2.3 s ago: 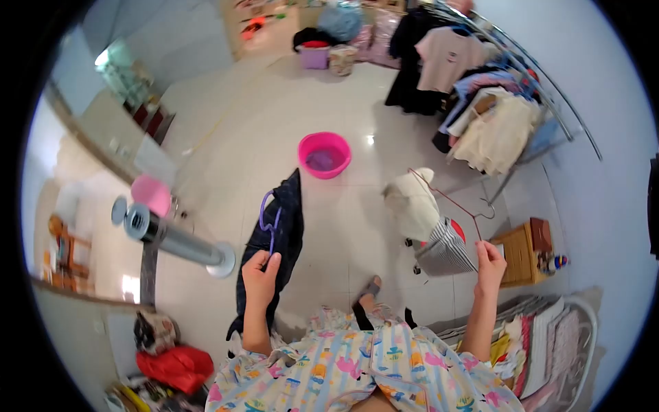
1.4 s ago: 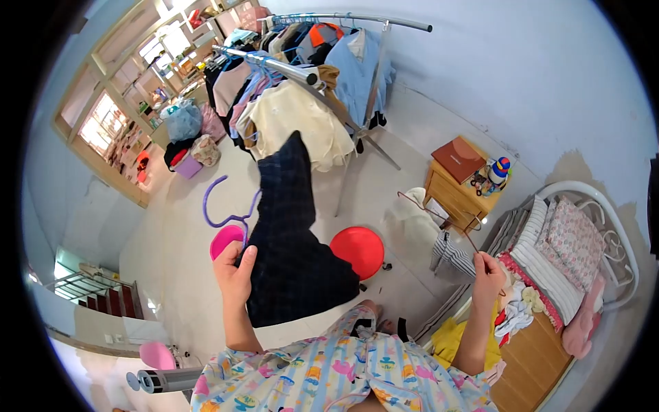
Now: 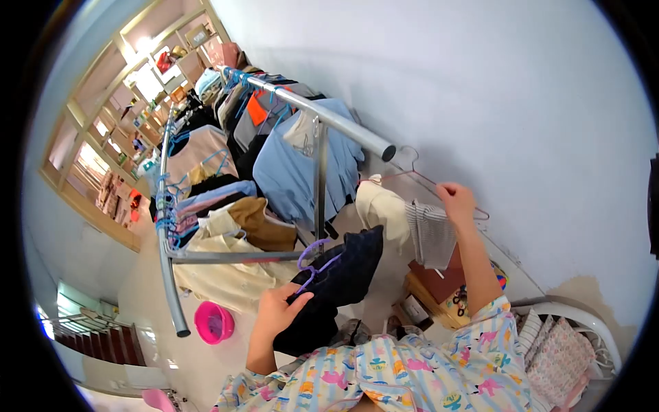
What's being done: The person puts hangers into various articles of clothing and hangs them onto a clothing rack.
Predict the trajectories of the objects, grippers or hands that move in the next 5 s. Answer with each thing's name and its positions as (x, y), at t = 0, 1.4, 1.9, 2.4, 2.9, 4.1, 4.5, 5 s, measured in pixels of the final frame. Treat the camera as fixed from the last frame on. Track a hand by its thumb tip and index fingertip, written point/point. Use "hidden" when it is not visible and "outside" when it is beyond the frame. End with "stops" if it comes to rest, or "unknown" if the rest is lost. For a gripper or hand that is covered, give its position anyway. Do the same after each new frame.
dark plaid garment on purple hanger: (335, 280) (362, 220) (422, 196) (362, 173) (337, 179) (302, 141) (294, 158) (294, 158)
pink wire hanger with cream and striped garments: (407, 218) (336, 133) (336, 133) (295, 140) (289, 138) hidden hidden hidden
left hand: (311, 297)/(302, 292) (387, 193)/(384, 184) (329, 178)/(332, 174) (292, 166)/(288, 158) (288, 164)/(286, 171) (275, 126)/(267, 121) (299, 176)/(287, 163) (324, 281)/(311, 265)
right hand: (439, 187)/(439, 187) (376, 182)/(378, 176) (414, 140)/(412, 141) (341, 112)/(341, 114) (324, 124)/(323, 125) (302, 105)/(292, 94) (310, 105)/(304, 101) (346, 278)/(341, 276)

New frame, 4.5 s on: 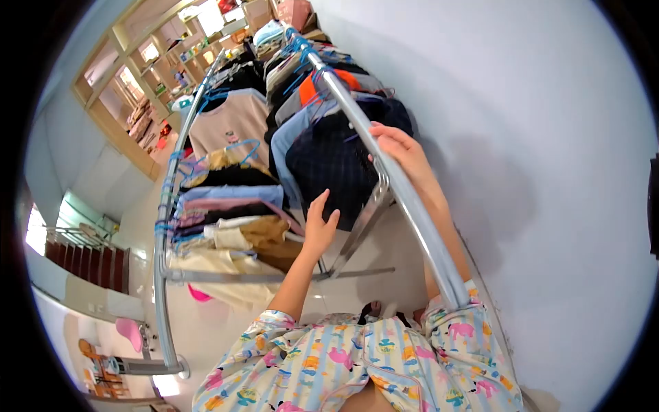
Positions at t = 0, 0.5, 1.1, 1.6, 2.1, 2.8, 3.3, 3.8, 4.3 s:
left hand: (336, 215)/(326, 194) (326, 340)/(317, 320) outside outside outside outside outside outside outside
right hand: (381, 149)/(374, 136) (348, 335)/(344, 331) outside outside outside outside outside outside outside

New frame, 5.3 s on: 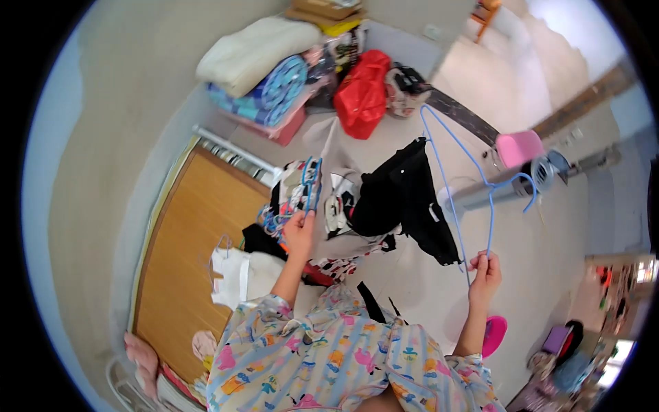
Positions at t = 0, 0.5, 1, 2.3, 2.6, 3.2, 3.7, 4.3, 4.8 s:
black pants on light blue hanger: (407, 201) (506, 316) (482, 405) outside outside outside outside outside outside
gray cartoon shirt on blue hanger: (335, 201) (481, 226) (514, 325) outside outside outside outside stops
left hand: (312, 213)/(309, 226) (501, 257)/(498, 259) (554, 334)/(550, 334) outside outside outside outside unknown
right hand: (484, 257)/(479, 254) (535, 385)/(534, 385) outside outside outside unknown

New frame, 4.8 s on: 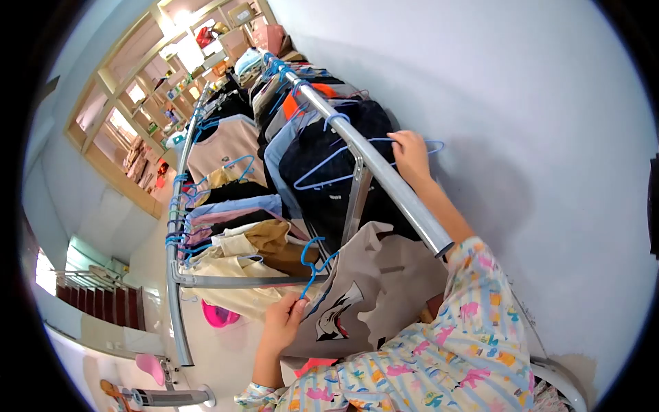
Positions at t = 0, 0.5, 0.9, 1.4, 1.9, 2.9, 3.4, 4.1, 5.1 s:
gray cartoon shirt on blue hanger: (360, 294) (332, 318) (275, 391) outside outside (140, 334) (153, 271) (176, 199) (201, 153)
left hand: (302, 302)/(304, 303) (297, 325)/(298, 325) outside outside outside (133, 345)/(136, 347) (140, 279)/(143, 281) (157, 194)/(160, 195) (183, 165)/(178, 155)
right hand: (397, 146)/(392, 139) (355, 284)/(349, 266) (281, 358)/(271, 353) outside outside (150, 329)/(150, 327) (146, 288)/(143, 280) (164, 221)/(164, 214) (169, 193)/(168, 188)

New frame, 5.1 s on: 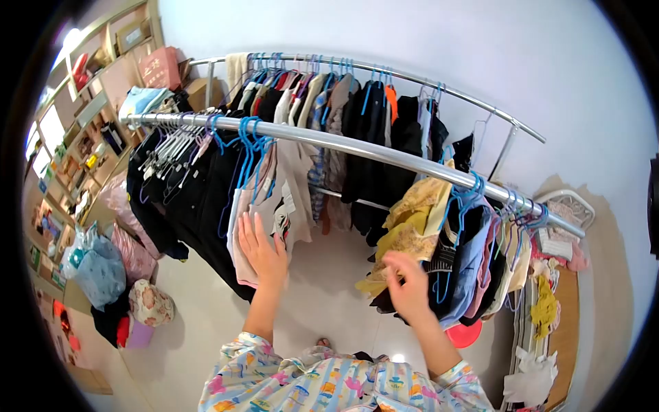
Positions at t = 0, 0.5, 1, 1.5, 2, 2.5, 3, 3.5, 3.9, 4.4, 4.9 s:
dark plaid garment on purple hanger: (438, 136) (438, 136) (438, 136) (438, 136) (438, 136) (429, 148) (424, 135) (427, 121) (427, 121) (427, 121) hidden
pink wire hanger with cream and striped garments: hidden hidden hidden hidden (418, 120) (422, 118) (415, 108) (420, 88) (420, 88) hidden hidden
black pants on light blue hanger: (462, 152) (462, 152) (462, 152) (462, 152) (456, 160) (429, 161) (424, 150) (431, 129) (431, 129) (431, 129) hidden
gray cartoon shirt on blue hanger: (288, 196) (351, 131) (351, 131) (351, 131) (351, 131) (351, 131) (351, 131) (351, 131) (351, 131) (351, 131) hidden
light blue shirt on blue hanger: (424, 129) (424, 129) (424, 129) (428, 143) (403, 131) (405, 127) (405, 127) (407, 120) (415, 127) (439, 105) hidden
left hand: (276, 234)/(256, 213) (307, 178)/(309, 161) (403, 119)/(415, 116) (423, 128)/(426, 128) (398, 121)/(397, 119) (427, 140)/(424, 135) (416, 130)/(415, 134) (394, 116)/(407, 112) (398, 119)/(399, 118) (460, 144)/(469, 142) (532, 336)/(546, 346)
right hand: (390, 268)/(388, 258) (464, 197)/(472, 174) (458, 190)/(470, 164) (467, 142)/(471, 145) (461, 145)/(465, 150) (431, 142)/(435, 138) (428, 140)/(427, 133) (404, 137)/(403, 132) (418, 140)/(415, 137) (483, 167)/(481, 155) (519, 361)/(527, 352)

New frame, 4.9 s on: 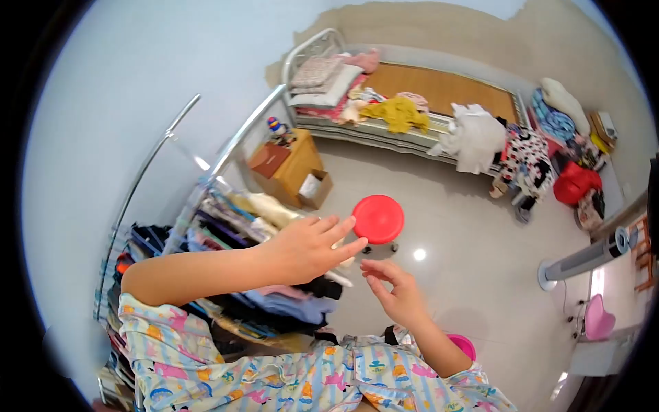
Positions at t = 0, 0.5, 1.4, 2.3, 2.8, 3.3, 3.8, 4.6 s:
red, black and white checkered shirt: (527, 160) (527, 160) (527, 160) (527, 160) (542, 154) (547, 154) (543, 164) (552, 172)
white shirt with black print: hidden hidden hidden hidden (542, 110) (542, 110) (542, 110) (554, 118)
left hand: (331, 263)/(361, 240) (457, 207)/(479, 196) (535, 144)/(533, 137) (517, 140)/(514, 140) (539, 133)/(537, 134) (538, 123)/(537, 124) (532, 125)/(530, 125) (535, 128)/(534, 131)
right hand: (369, 279)/(364, 262) (494, 226)/(496, 213) (563, 171)/(562, 169) (543, 147)/(542, 148) (554, 138)/(557, 135) (564, 130)/(568, 125) (570, 141)/(568, 136) (582, 153)/(581, 147)

